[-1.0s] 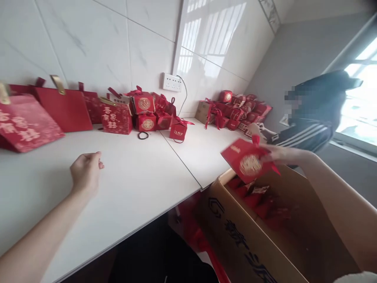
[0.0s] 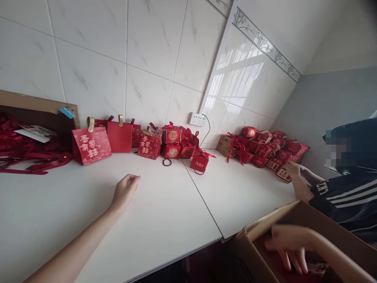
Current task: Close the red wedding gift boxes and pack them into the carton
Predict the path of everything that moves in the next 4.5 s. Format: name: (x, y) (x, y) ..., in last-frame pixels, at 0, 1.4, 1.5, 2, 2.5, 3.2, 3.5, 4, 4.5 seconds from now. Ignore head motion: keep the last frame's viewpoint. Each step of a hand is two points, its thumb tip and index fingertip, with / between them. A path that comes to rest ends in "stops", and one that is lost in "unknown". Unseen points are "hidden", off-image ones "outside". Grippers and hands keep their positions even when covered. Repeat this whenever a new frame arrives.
red gift box with ribbon bow: (199, 161) (135, 171) (136, 173) (135, 172) (144, 174) (138, 173) (139, 174) (145, 173) (144, 176)
left hand: (141, 177)/(136, 184) (146, 180)/(122, 160) (145, 179)/(122, 160) (137, 180)/(123, 157) (132, 189)/(135, 157) (136, 185)/(133, 159) (135, 185)/(133, 159) (142, 184)/(140, 159) (142, 176)/(140, 163)
right hand: (255, 219)/(266, 231) (140, 170)/(149, 157) (154, 164)/(157, 155) (156, 174)/(149, 171) (159, 168)/(156, 173) (151, 181)/(155, 185) (150, 189)/(154, 194) (145, 188)/(150, 190) (131, 199)/(138, 202)

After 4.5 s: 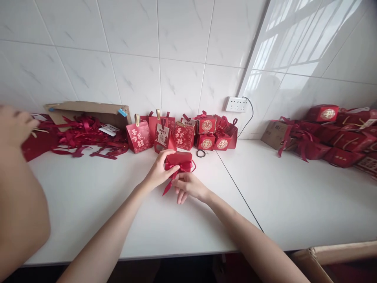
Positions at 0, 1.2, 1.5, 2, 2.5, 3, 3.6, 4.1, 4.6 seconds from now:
red gift box with ribbon bow: (179, 164) (181, 166) (182, 165) (184, 167) (183, 162) (184, 163) (192, 161) (192, 156) (183, 164)
left hand: (177, 165)/(175, 152) (173, 161)/(168, 166) (175, 161)/(168, 168) (176, 162)/(169, 168) (176, 163)/(169, 169) (179, 165)/(173, 171) (177, 168)/(175, 165) (159, 158)/(155, 150) (174, 161)/(173, 162)
right hand: (169, 184)/(175, 187) (192, 160)/(197, 167) (185, 168)/(196, 167) (174, 188)/(181, 198) (188, 176)/(190, 146) (186, 176)/(193, 147) (204, 155)/(182, 163) (191, 169)/(203, 146) (187, 175)/(194, 152)

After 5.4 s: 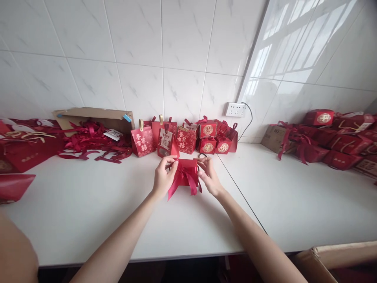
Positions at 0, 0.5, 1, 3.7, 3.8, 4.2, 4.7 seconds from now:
red and white gift box with window: (167, 142) (167, 142) (167, 142) (167, 142) (167, 142) (165, 148) (189, 173)
left hand: (177, 161)/(174, 164) (173, 162)/(172, 165) (189, 178)/(190, 179) (183, 175)/(184, 178) (183, 176)/(184, 178) (178, 174)/(179, 175) (183, 165)/(178, 159)
right hand: (194, 173)/(197, 164) (194, 170)/(197, 168) (187, 182)/(199, 153) unknown

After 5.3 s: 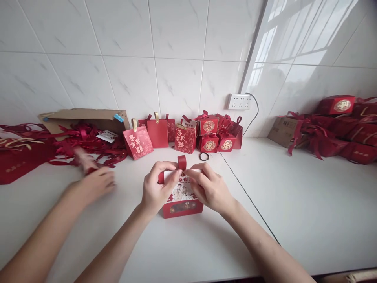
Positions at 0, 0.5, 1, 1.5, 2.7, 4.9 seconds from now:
red and white gift box with window: (182, 193) (182, 196) (183, 197) (184, 197) (199, 169) hidden
left hand: (178, 170)/(176, 169) (178, 174)/(187, 166) (181, 174)/(187, 167) (183, 173)/(188, 168) (186, 183)/(182, 162) (205, 202)/(203, 208)
right hand: (193, 178)/(184, 172) (193, 177)/(187, 173) (192, 178)/(190, 172) (193, 175)/(189, 174) (216, 156)/(214, 153) unknown

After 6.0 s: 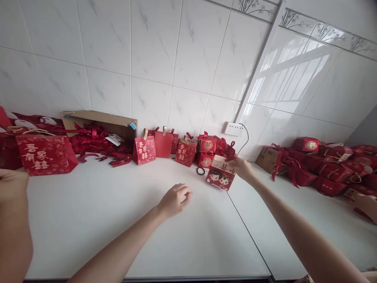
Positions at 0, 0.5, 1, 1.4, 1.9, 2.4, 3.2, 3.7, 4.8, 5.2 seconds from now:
red gift box with cartoon couple: (221, 173) (180, 188) (179, 197) (182, 199) (188, 205) (188, 207) stops
left hand: (188, 193)/(191, 195) (173, 171)/(170, 168) (181, 176)/(177, 172) (184, 177)/(178, 180) (187, 185)/(197, 180) (188, 184)/(195, 180) (188, 182)/(192, 175) (189, 183)/(191, 183) (188, 186)/(196, 177) (187, 185)/(195, 177)
right hand: (229, 162)/(225, 164) (184, 176)/(186, 171) (184, 181)/(186, 183) (186, 182)/(189, 185) (194, 187)/(194, 188) stops

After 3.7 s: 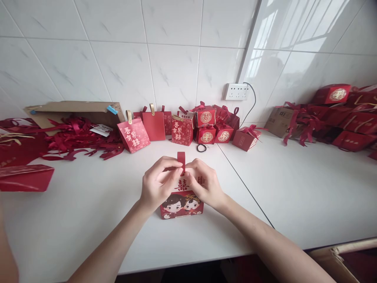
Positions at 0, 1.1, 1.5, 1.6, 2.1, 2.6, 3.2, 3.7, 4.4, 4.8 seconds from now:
left hand: (179, 170)/(181, 169) (179, 173)/(187, 162) stops

